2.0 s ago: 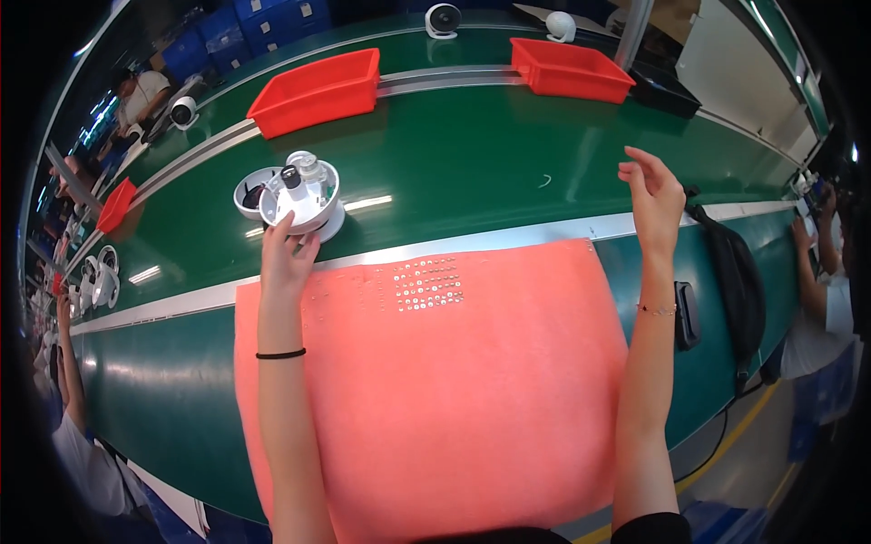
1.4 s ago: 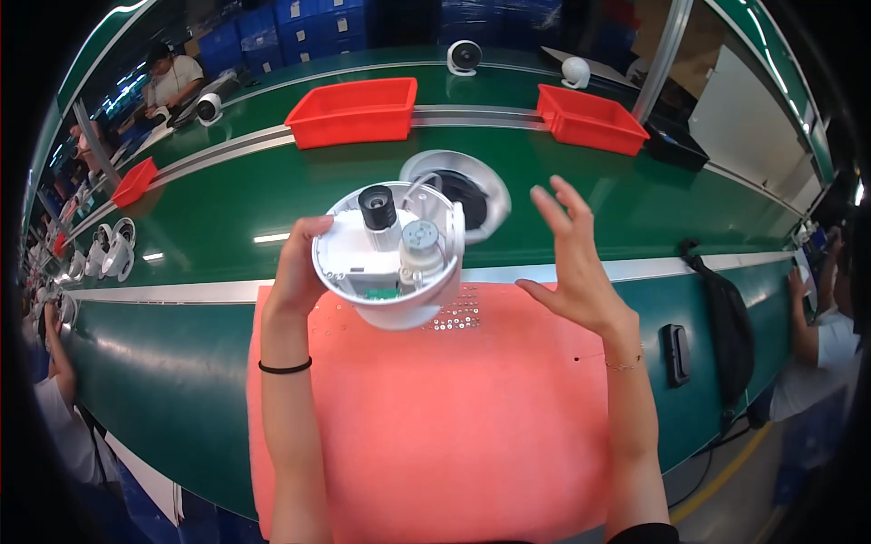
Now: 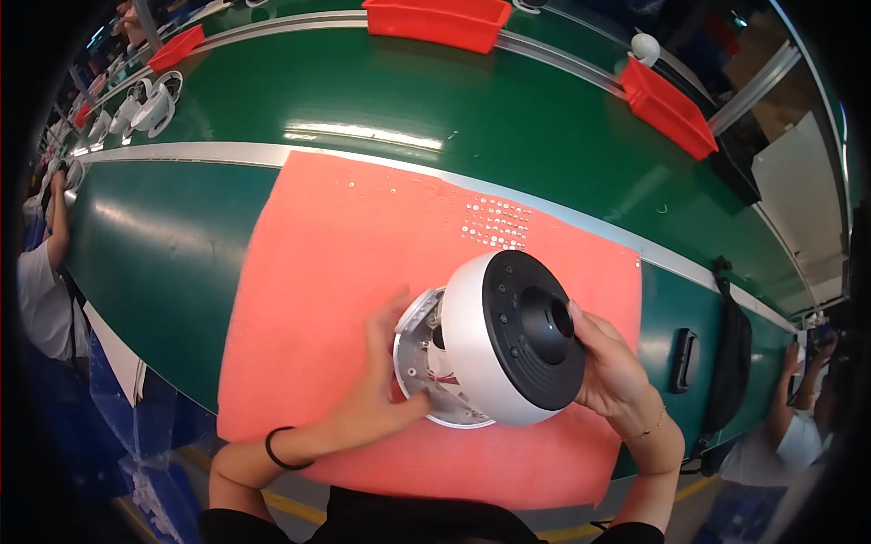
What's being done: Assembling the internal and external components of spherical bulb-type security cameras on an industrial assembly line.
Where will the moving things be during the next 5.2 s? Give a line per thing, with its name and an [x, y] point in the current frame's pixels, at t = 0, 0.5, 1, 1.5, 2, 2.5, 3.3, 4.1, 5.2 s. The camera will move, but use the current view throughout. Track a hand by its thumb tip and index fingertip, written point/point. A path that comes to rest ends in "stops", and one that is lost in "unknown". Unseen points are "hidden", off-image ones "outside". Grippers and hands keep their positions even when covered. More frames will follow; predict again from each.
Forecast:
white spherical security camera with black face: [490, 340] [496, 421] [489, 439] [484, 442] [491, 445] [489, 449] [483, 453] [485, 459] [509, 134]
left hand: [434, 395]/[403, 295] [428, 427]/[440, 357] [407, 451]/[415, 431] [426, 508]/[396, 451] [425, 475]/[381, 441] [419, 477]/[376, 446] [419, 479]/[373, 447] [398, 467]/[361, 426] [351, 82]/[436, 75]
right hand: [580, 301]/[527, 308] [599, 469]/[619, 396] [534, 524]/[536, 459] [526, 481]/[533, 426] [532, 416]/[534, 398] [487, 504]/[501, 464] [492, 498]/[506, 492] [501, 489]/[528, 431] [455, 239]/[588, 99]

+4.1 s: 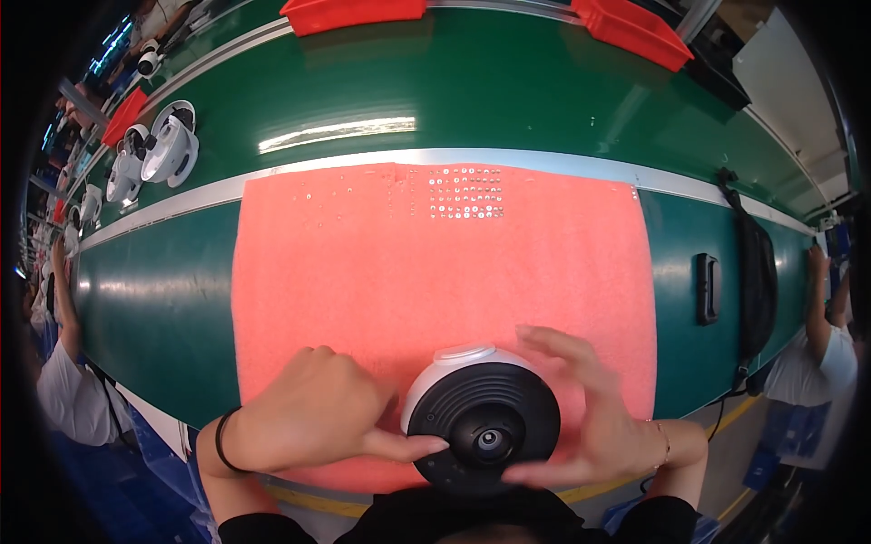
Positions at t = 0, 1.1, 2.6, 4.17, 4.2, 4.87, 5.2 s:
white spherical security camera with black face: [482, 422] [378, 64] [470, 94] [563, 51] stops
white spherical security camera with black face: [170, 147] [170, 147] [170, 147] [189, 114] [188, 108] [230, 83] [211, 479]
left hand: [408, 448]/[365, 410] [271, 87]/[356, 61] [315, 150]/[356, 126] [191, 157]/[205, 146] [189, 155]/[206, 142] [179, 131]/[238, 116] [292, 378]/[319, 386]
right hand: [512, 456]/[527, 385] [382, 188]/[476, 25] [519, 94]/[493, 111] [457, 171]/[453, 146] [441, 166]/[437, 135] [556, 202]/[540, 205] outside

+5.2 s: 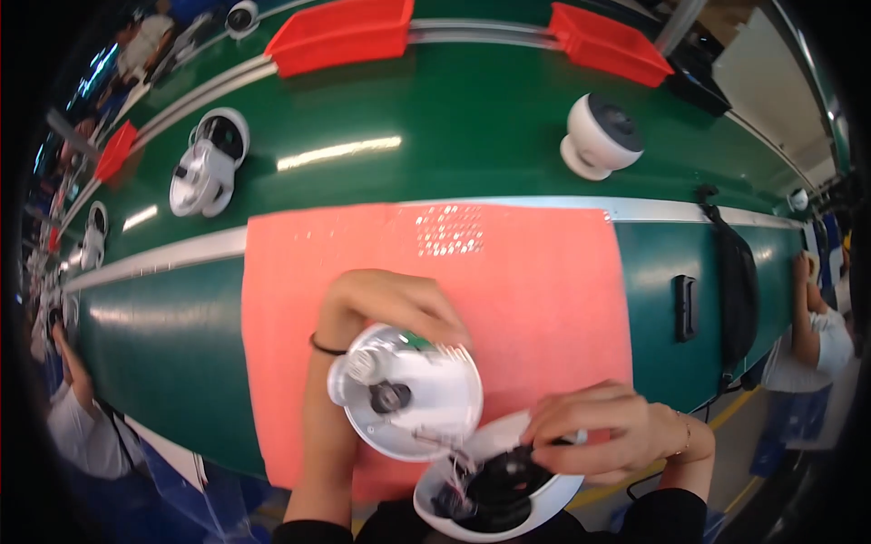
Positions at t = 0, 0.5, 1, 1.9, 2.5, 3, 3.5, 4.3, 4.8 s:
white spherical security camera with black face: [435, 422] [388, 441] [405, 436] [402, 433] [404, 427] [411, 424] [405, 427] [220, 364] [200, 208]
left hand: [468, 346]/[466, 352] [363, 452]/[292, 401] [370, 458]/[360, 422] [398, 477]/[343, 466] [391, 479]/[338, 465] [394, 476]/[334, 464] [393, 471]/[380, 420] [277, 390]/[265, 273] [219, 212]/[280, 147]
right hand: [553, 467]/[535, 462] [459, 488]/[419, 415] [456, 457]/[445, 387] [416, 398]/[436, 375] [408, 452]/[404, 402] [425, 470]/[411, 453] [427, 456]/[424, 365] [367, 419]/[338, 237] [310, 268]/[345, 113]

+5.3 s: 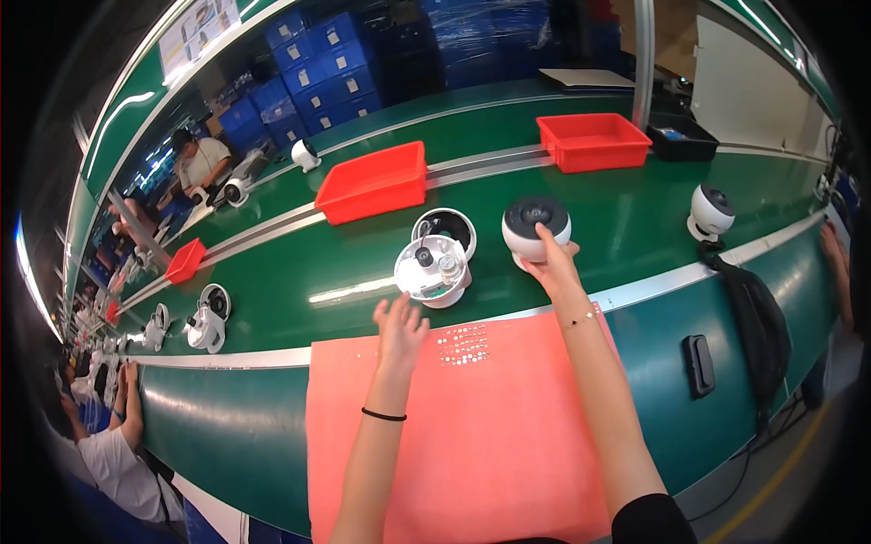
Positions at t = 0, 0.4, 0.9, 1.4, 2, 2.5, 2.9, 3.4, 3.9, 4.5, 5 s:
white spherical security camera with black face: [536, 230] [566, 238] stops
white spherical security camera with black face: [434, 264] [449, 260] [438, 310] [425, 395] [414, 491] [406, 496] [415, 495] [417, 493] [383, 469] [265, 376] [336, 288]
left hand: [400, 294]/[391, 297] [424, 279]/[428, 278] [350, 312]/[383, 315] [395, 326]/[408, 342] [341, 465]/[365, 460] [415, 539]/[381, 531] [418, 537]/[383, 534] [418, 531]/[385, 526] [411, 517]/[379, 460] [256, 392]/[288, 350] [305, 286]/[349, 267]
right hand: [540, 221]/[556, 234] [547, 252]/[584, 261] [521, 316]/[518, 324] [537, 427]/[551, 417] [469, 509]/[462, 466] [441, 491]/[457, 471] [446, 474]/[479, 457] [450, 470]/[485, 455] [429, 506]/[413, 436] [325, 423]/[333, 306] [349, 316]/[399, 240]

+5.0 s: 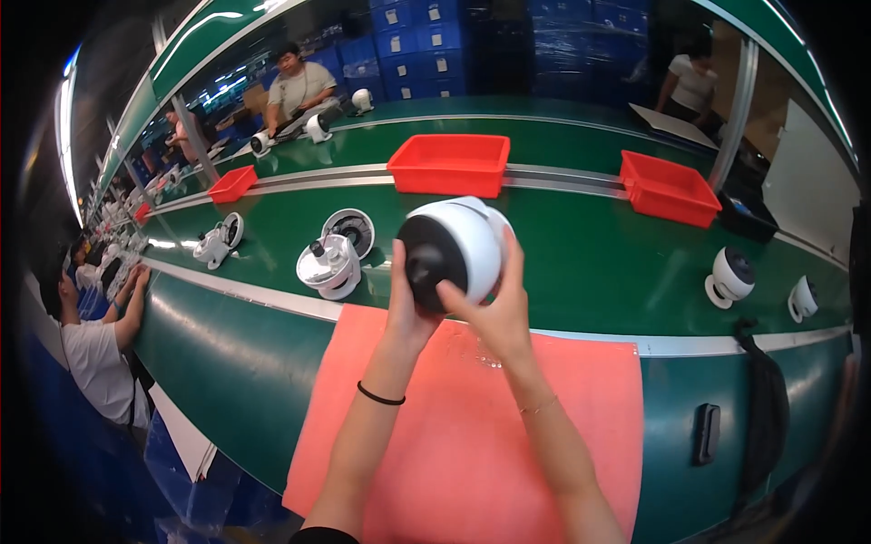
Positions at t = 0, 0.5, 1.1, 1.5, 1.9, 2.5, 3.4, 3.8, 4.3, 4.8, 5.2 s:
white spherical security camera with black face: [450, 253] [546, 264] [628, 302] stops
white spherical security camera with black face: [333, 257] [347, 255] [396, 227] [436, 253] [440, 326] [477, 456] [471, 465] [470, 469] [461, 461] stops
left hand: [391, 241]/[435, 237] [342, 271]/[352, 267] [337, 243]/[361, 246] [355, 240]/[398, 243] [385, 259]/[412, 259] [480, 396]/[487, 373] [424, 531]/[426, 530] [424, 532]/[418, 533] [423, 524]/[426, 508] [437, 538]/[413, 496] [433, 537]/[414, 508]
right hand: [443, 285]/[507, 226] [555, 262]/[564, 271] [519, 302]/[538, 235] [545, 310]/[526, 302] [544, 406]/[552, 404] [506, 533]/[510, 489] outside/[485, 536] outside outside/[482, 522] [489, 532]/[493, 480] [495, 526]/[493, 474]

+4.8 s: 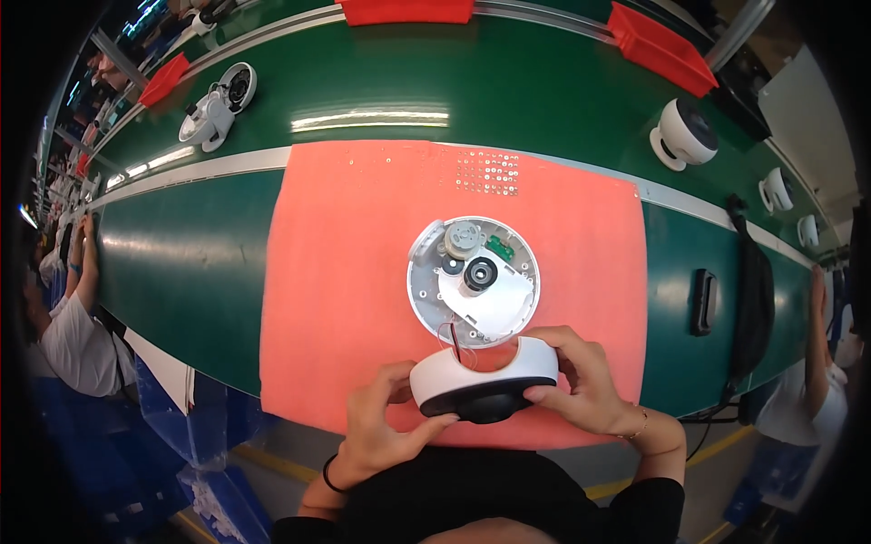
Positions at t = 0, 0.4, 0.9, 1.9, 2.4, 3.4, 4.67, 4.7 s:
white spherical security camera with black face: [476, 310] [474, 312] [480, 313] [496, 357] [490, 355] [483, 353] [482, 293] [478, 288]
left hand: [458, 419]/[422, 368] [453, 418]/[426, 384] [466, 421]/[437, 391] [422, 389]/[427, 328] [442, 410]/[413, 367] [437, 391]/[396, 377] [469, 379]/[436, 256] [466, 372]/[431, 247]
right hand: [519, 405]/[518, 336] [517, 394]/[528, 329] [524, 403]/[533, 337] [548, 434]/[545, 329] [542, 377]/[551, 337] [505, 407]/[479, 356] [488, 348]/[510, 235] [482, 341]/[507, 221]

